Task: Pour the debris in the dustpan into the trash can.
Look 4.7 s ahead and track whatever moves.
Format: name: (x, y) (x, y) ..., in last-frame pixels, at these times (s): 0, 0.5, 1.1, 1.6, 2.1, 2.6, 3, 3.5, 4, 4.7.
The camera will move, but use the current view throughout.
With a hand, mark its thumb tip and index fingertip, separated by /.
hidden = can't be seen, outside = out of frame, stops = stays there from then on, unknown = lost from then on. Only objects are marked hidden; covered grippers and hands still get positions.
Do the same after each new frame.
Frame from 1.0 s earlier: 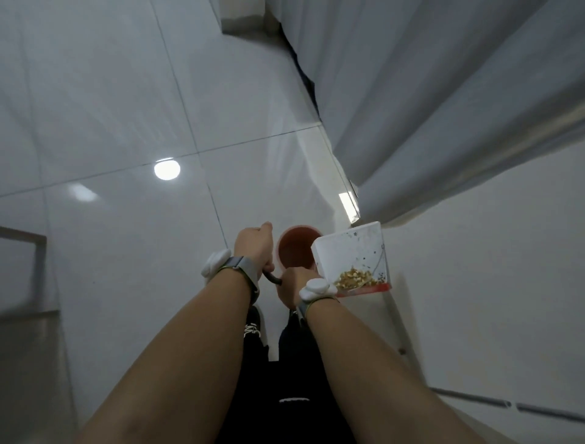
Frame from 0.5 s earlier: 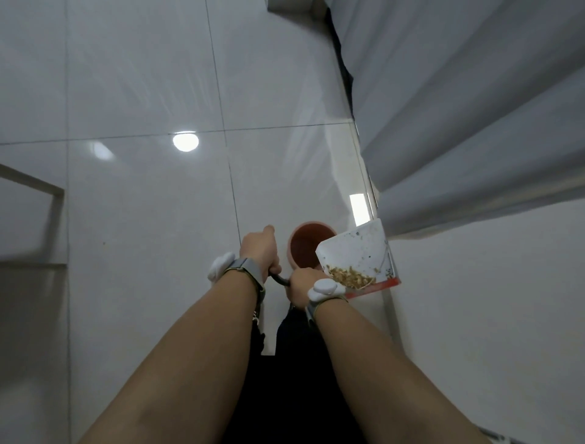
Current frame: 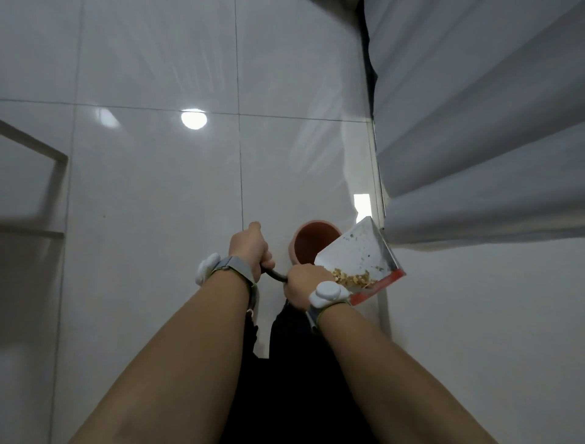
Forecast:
white and red long-handled dustpan: (359, 262) (355, 250) (362, 246) (353, 243) (351, 228) (350, 229) (351, 234) (359, 247) (390, 282) (444, 418)
left hand: (259, 229)/(258, 241) (257, 232)/(256, 241) (263, 235)/(265, 242) (254, 239)/(256, 242) (257, 247)/(262, 254) (252, 256)/(254, 264) (244, 264)/(246, 275) (248, 264)/(251, 277) (332, 254)/(338, 265) (486, 412)/(478, 418)
right hand: (290, 282)/(298, 291) (296, 275)/(300, 282) (302, 275)/(305, 281) (297, 272)/(299, 279) (295, 272)/(296, 278) (286, 276)/(287, 282) (279, 282)/(278, 290) (291, 286)/(290, 294) (344, 295)/(343, 310) (399, 381)/(398, 385)

